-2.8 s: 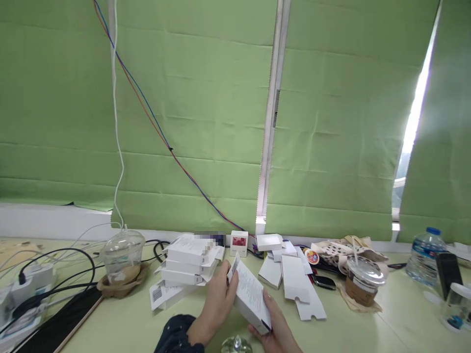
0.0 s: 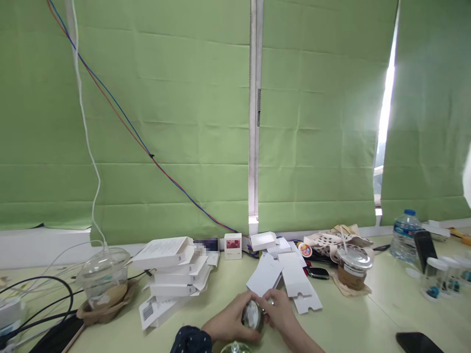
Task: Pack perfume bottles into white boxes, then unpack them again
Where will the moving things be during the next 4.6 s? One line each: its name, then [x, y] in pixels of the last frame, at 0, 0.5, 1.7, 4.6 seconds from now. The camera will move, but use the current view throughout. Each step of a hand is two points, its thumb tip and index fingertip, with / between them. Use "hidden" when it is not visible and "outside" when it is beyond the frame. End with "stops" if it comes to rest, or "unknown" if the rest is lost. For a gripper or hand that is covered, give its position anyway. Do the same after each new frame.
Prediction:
clear round perfume bottle: [252, 315] [240, 318] hidden [239, 343]
white perfume box with red picture: [233, 245] [233, 245] [227, 254] outside
dark perfume cap: hidden [255, 315] hidden [263, 345]
left hand: [257, 346]/[262, 306] [249, 330]/[244, 308] [226, 296]/[228, 291] [166, 336]/[164, 308]
right hand: [254, 295]/[262, 305] [252, 310]/[260, 307] [228, 250]/[229, 244] [254, 284]/[255, 272]

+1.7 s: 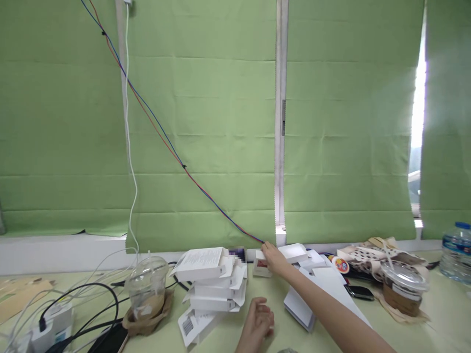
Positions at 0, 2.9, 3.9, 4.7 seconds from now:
white perfume box with red picture: [262, 264] outside outside outside
white cardboard insert: hidden [283, 304] [298, 244] [298, 244]
pink round perfume bottle: hidden hidden [313, 293] [293, 306]
left hand: [269, 311]/[266, 305] [231, 351]/[216, 319] [328, 314]/[321, 285] [299, 300]/[288, 299]
right hand: [261, 260]/[261, 253] [305, 299]/[298, 285] [321, 278]/[323, 292] [316, 301]/[314, 300]

